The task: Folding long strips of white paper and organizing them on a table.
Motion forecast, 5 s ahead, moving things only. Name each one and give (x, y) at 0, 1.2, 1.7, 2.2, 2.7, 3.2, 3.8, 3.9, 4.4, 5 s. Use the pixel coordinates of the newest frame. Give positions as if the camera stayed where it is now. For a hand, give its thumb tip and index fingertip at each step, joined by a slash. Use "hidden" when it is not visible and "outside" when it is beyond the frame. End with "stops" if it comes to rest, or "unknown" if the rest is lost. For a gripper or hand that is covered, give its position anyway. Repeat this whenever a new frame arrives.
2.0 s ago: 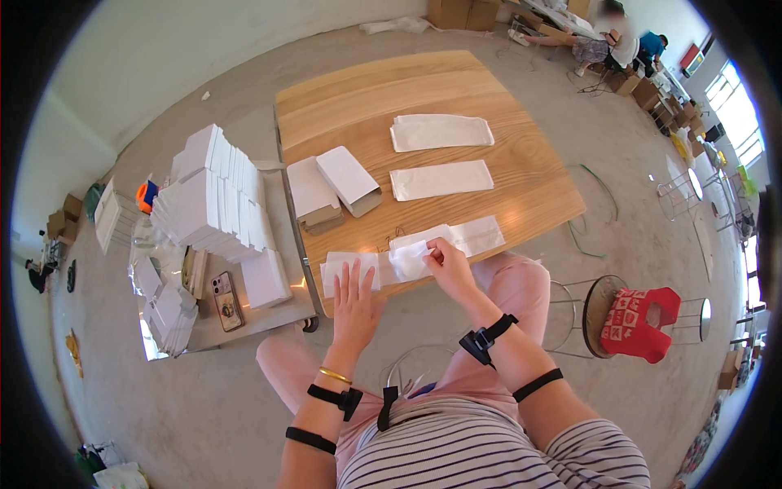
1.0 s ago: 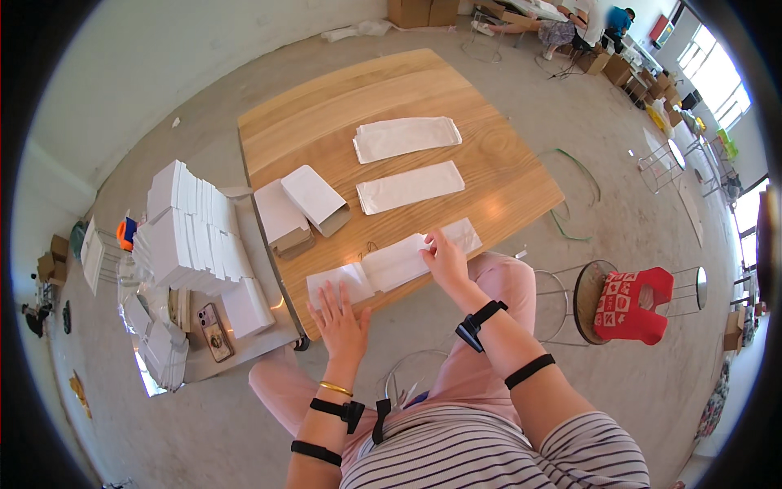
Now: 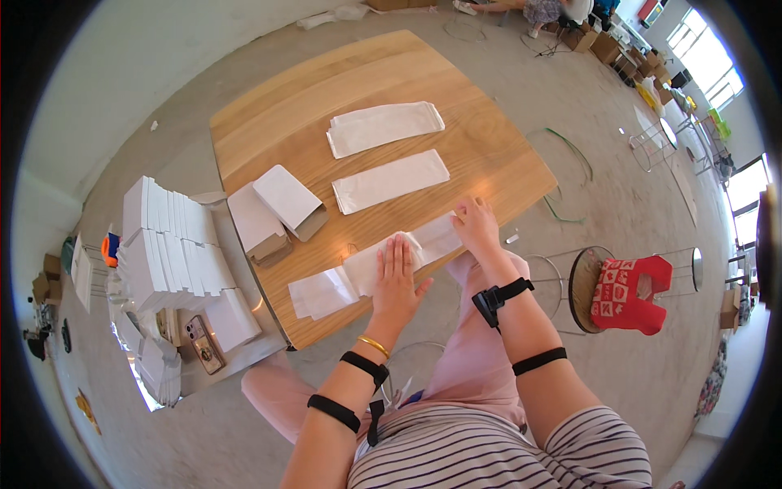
long white paper strip: (381, 263) (376, 263) (363, 271) (368, 266) (366, 267) (363, 269) (356, 270) (355, 271) (356, 274) (387, 253)
left hand: (432, 278)/(404, 241) (420, 300)/(400, 268) (389, 331)/(385, 312) (397, 294)/(376, 262) (400, 297)/(375, 261) (399, 293)/(373, 257) (342, 309)/(323, 284) (305, 332)/(293, 314) (303, 333)/(281, 314) (381, 294)/(355, 265)
right hand: (454, 214)/(458, 212) (430, 236)/(435, 229) (384, 259)/(398, 258) (409, 229)/(410, 233) (410, 257)/(416, 235) (395, 266)/(402, 231) (356, 302)/(348, 273) (324, 329)/(312, 301) (353, 275)/(343, 250) (465, 232)/(447, 217)

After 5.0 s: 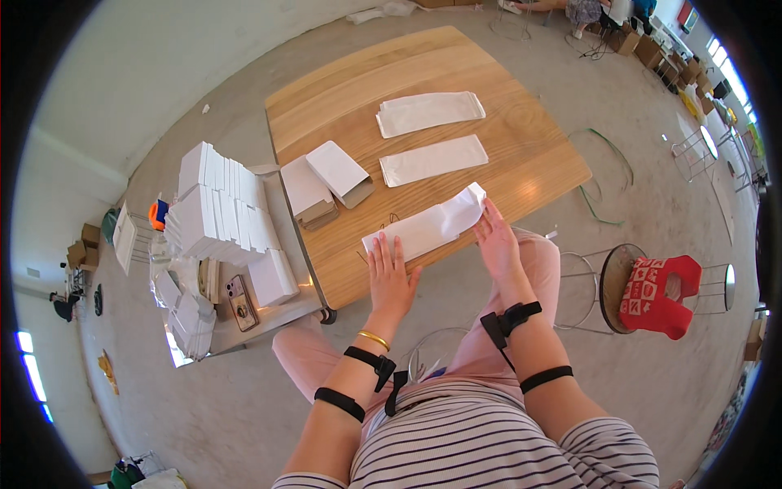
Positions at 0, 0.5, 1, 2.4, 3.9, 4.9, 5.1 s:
long white paper strip: (425, 227) (427, 226) (429, 225) (436, 223) (422, 229) (442, 224) (438, 224)
right hand: (499, 212)/(484, 198) (504, 214)/(497, 201) (407, 263)/(407, 228) (459, 233)/(467, 202) (404, 256)/(404, 220) (457, 239)/(462, 226) (442, 231)/(451, 225)

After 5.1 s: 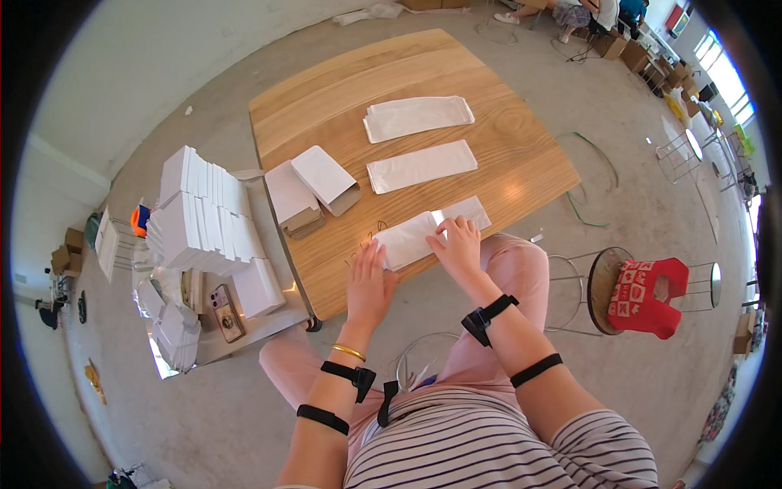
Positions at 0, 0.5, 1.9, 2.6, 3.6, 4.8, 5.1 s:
long white paper strip: hidden hidden (347, 257) (339, 269) (353, 273) (366, 267) (368, 262)
left hand: (391, 275)/(382, 245) (409, 276)/(391, 239) (324, 274)/(319, 274) (308, 288)/(307, 286) (307, 284)/(302, 286) (327, 295)/(296, 289) (333, 280)/(292, 263)
right hand: (431, 238)/(440, 232) (427, 232)/(436, 220) (371, 291)/(366, 285) (371, 245)/(374, 243) (374, 250)/(387, 257) (411, 242)/(418, 237) (418, 230)/(425, 223)

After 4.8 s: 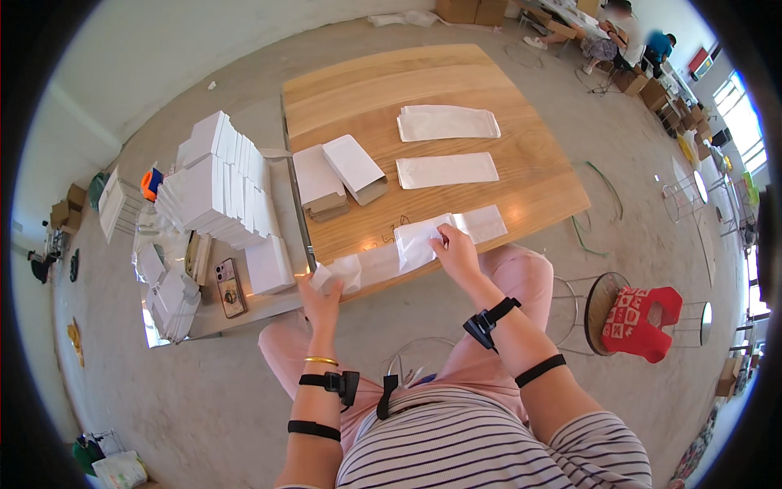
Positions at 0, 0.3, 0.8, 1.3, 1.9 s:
left hand: (340, 282)/(308, 272) (349, 268)/(311, 244) (392, 283)/(369, 249) unknown
right hand: (431, 241)/(437, 237) (439, 230)/(445, 224) (449, 238)/(459, 226) (450, 237)/(461, 229) (501, 228)/(509, 227)

